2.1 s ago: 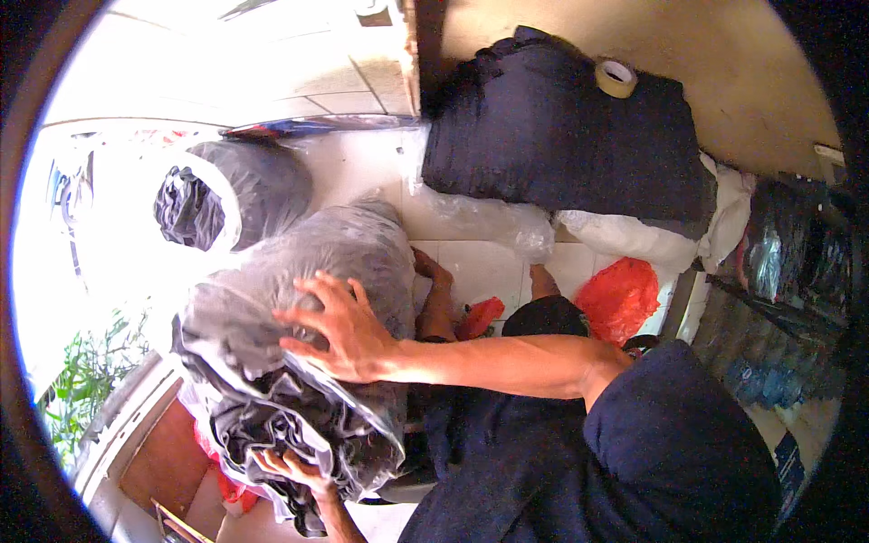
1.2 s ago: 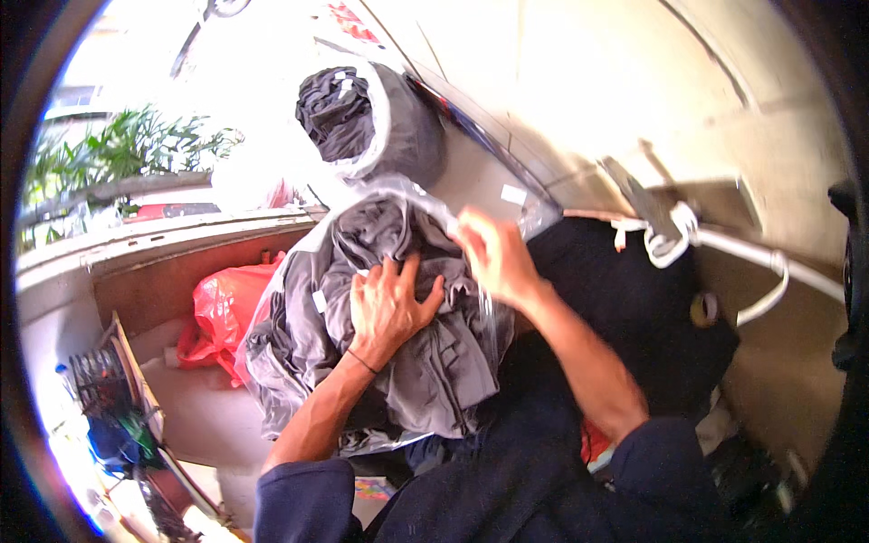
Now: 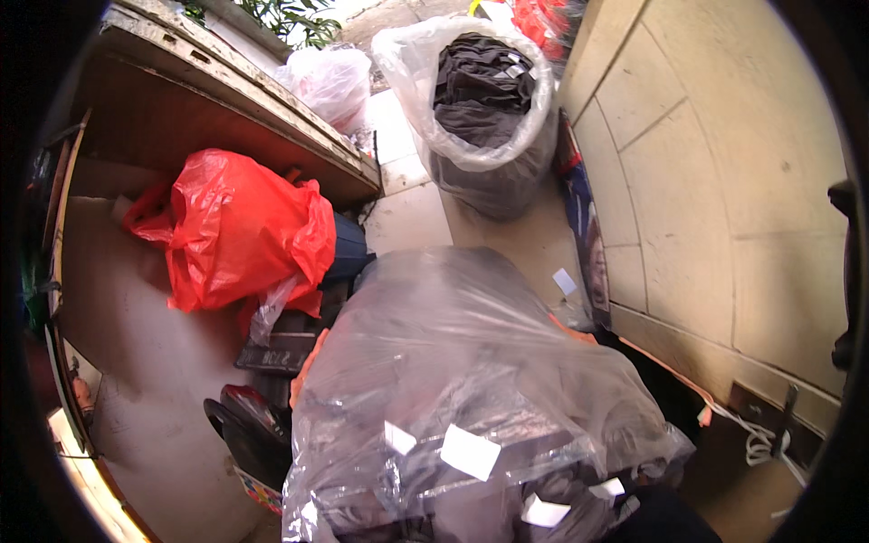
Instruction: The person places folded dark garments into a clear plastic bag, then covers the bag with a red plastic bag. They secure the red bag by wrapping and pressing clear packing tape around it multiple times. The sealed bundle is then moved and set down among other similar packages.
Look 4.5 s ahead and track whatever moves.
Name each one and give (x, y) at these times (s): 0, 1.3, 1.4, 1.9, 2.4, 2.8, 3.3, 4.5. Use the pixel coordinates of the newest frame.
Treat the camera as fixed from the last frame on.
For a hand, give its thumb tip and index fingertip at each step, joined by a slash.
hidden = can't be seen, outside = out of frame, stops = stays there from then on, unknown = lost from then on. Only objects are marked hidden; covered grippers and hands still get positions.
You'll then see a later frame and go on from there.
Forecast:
clear plastic bag of dark garments: (462, 394) (464, 326) (431, 322) (533, 307) (546, 321) (517, 317) (534, 295) (508, 317)
left hand: (325, 286)/(348, 270) (401, 358)/(397, 344) (412, 387)/(400, 366) (371, 377)/(348, 339) (643, 465)/(709, 436) (663, 403)/(685, 366) (575, 500)/(613, 466) (433, 457)/(432, 435)
right hand: (619, 297)/(596, 293) (554, 387)/(564, 335) (517, 390)/(527, 368) (385, 316)/(398, 284) (693, 448)/(704, 443) (692, 400)/(687, 405) (710, 366)/(711, 358) (572, 522)/(570, 510)

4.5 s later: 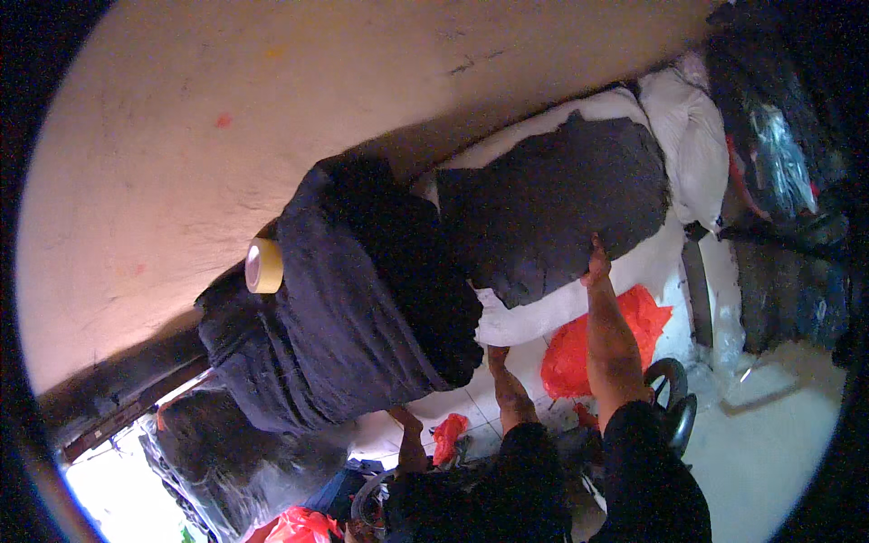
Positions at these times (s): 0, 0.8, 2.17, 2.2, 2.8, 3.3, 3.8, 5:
clear plastic bag of dark garments: (244, 462) (244, 462) (256, 486) (254, 486) (253, 472) (253, 492) (251, 479) (252, 466)
stack of folded dark gray garments: (557, 204) (357, 502) (180, 502) (180, 501) (182, 459) (187, 511) (183, 490) (195, 484)
left hand: (370, 496)/(359, 489) (293, 496)/(363, 477) (183, 505)/(189, 502) (182, 505)/(188, 503) (220, 529)/(226, 529) (233, 524)/(239, 529) (222, 531)/(227, 535) (152, 458)/(149, 446)
right hand: (598, 232)/(584, 230) outside/(481, 521) (173, 506)/(165, 497) (184, 504)/(178, 496) (190, 487)/(192, 477) (191, 524)/(194, 537) (230, 508)/(226, 519) (170, 459)/(160, 440)

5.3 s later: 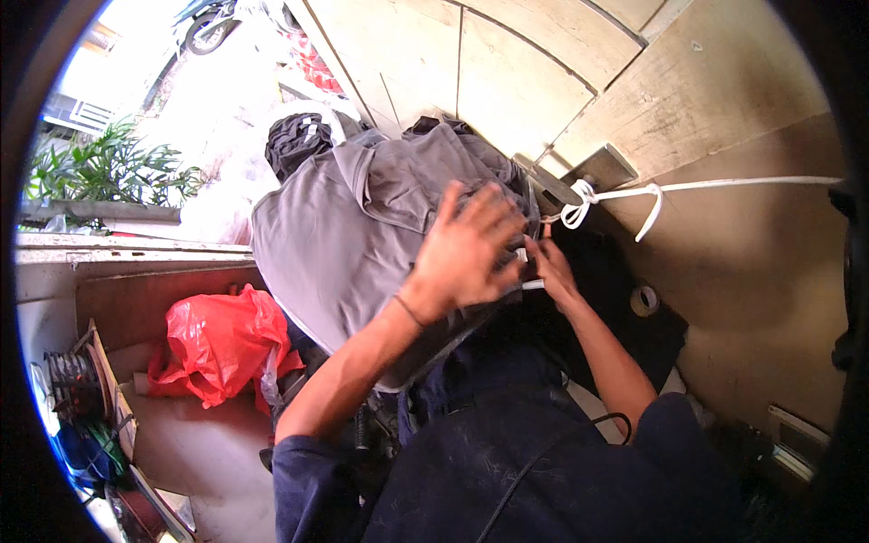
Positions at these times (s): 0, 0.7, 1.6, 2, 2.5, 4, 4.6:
clear plastic bag of dark garments: (394, 299) (419, 264) stops
stack of folded dark gray garments: (380, 251) (427, 253) stops
red plastic bag: (536, 449) (536, 449) (536, 449) (536, 449) (539, 448) (740, 314) (337, 242)
left hand: (515, 262)/(516, 222) (313, 362)/(295, 353) (426, 380)/(430, 379) (440, 356)/(434, 349) (478, 380)/(477, 362) unknown
right hand: (526, 244)/(529, 255) (557, 361)/(553, 361) (523, 478)/(518, 475) (511, 454)/(508, 452) (500, 429)/(497, 431) (784, 481)/(798, 473) (561, 325)/(545, 312)

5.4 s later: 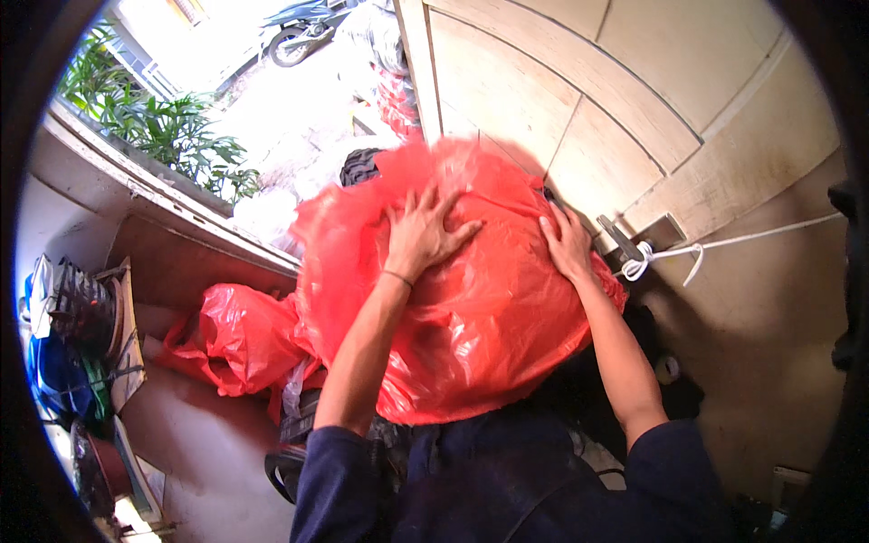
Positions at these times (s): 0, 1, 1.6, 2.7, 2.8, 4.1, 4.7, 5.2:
clear plastic bag of dark garments: (472, 307) (472, 307) (472, 307) (529, 233) (530, 235) (546, 268) (536, 243) (536, 243)
red plastic bag: (448, 285) (401, 383) (434, 353) (532, 243) (561, 236) (458, 345) (454, 329) (470, 315)
left hand: (480, 229)/(454, 191) (338, 395)/(322, 353) (390, 310)/(362, 260) (316, 91)/(315, 89) (352, 94)/(330, 88) (518, 277)/(518, 239) (522, 251)/(507, 228) (545, 319)/(560, 274)
right hand: (541, 221)/(554, 203) (445, 395)/(467, 362) (525, 352)/(535, 329) (570, 230)/(520, 189) (595, 239)/(551, 205) (542, 240)/(541, 234) (560, 252)/(560, 255) (594, 314)/(579, 314)

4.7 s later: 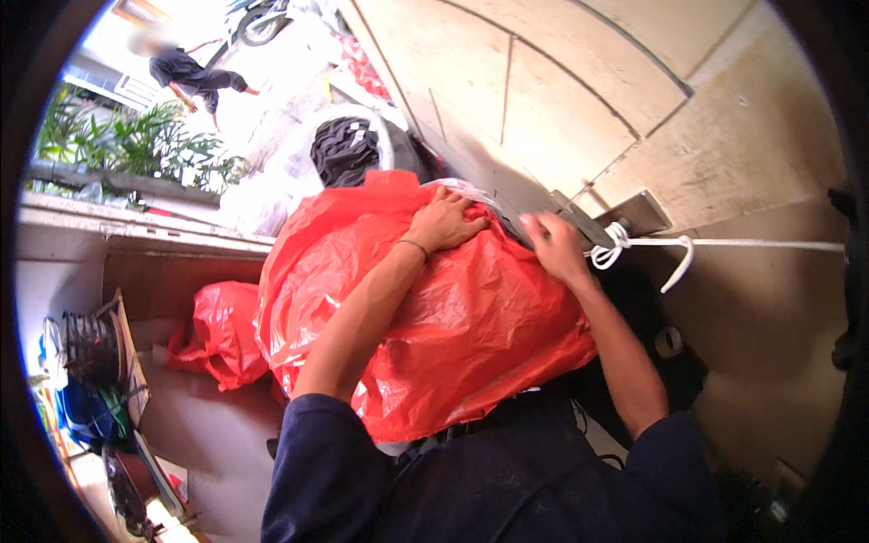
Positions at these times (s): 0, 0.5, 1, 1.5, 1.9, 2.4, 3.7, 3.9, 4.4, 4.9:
clear plastic bag of dark garments: (489, 210) (489, 210) (489, 210) (540, 286) (539, 275) (543, 274) (545, 268) (552, 279) (554, 264) (473, 290)
red plastic bag: (421, 312) (435, 310) (431, 319) (432, 318) (427, 317) (425, 312) (414, 303) (420, 299) (413, 299) (400, 326)
left hand: (487, 226)/(473, 198) (505, 308)/(522, 258) (518, 321)/(544, 279) (526, 308)/(535, 268) (534, 304)/(543, 271) (531, 321)/(549, 287) (538, 309)/(544, 283) (543, 312)/(547, 289) (558, 333)/(561, 303) (271, 290)/(269, 283)
right hand: (530, 225)/(532, 228) (563, 303)/(547, 301) (545, 309)/(562, 292) (548, 329)/(521, 315) (539, 314)/(546, 301) (548, 312)/(551, 307) (562, 311)/(564, 311) (568, 308)/(568, 308) (565, 305)/(568, 303) (334, 233)/(334, 203)

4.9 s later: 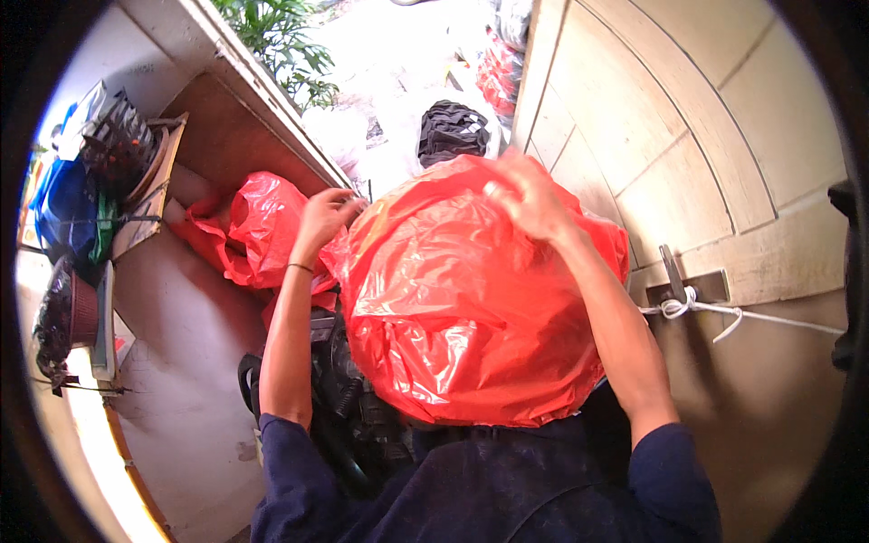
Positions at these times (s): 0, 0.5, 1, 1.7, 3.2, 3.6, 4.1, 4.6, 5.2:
clear plastic bag of dark garments: (544, 301) (464, 288) (392, 276) (374, 293) (402, 347) (401, 338) (370, 340) (386, 335) (379, 317)
red plastic bag: (475, 299) (469, 295) (481, 292) (446, 299) (441, 322) (457, 282) (482, 287) (470, 330) (474, 326)
left hand: (356, 203)/(354, 197) (441, 206)/(451, 204) (456, 209)/(458, 201) (407, 216)/(405, 212) (428, 378)/(424, 381) (439, 356)/(443, 361) (428, 375)/(425, 387) (416, 368)/(413, 366) (388, 329)/(385, 330)
right hand: (484, 182)/(490, 159) (474, 250)/(475, 217) (494, 277)/(487, 238) (427, 225)/(428, 197) (455, 378)/(428, 371) (476, 345)/(454, 342) (464, 389)/(449, 382) (441, 351)/(417, 341) (413, 331)/(398, 308)

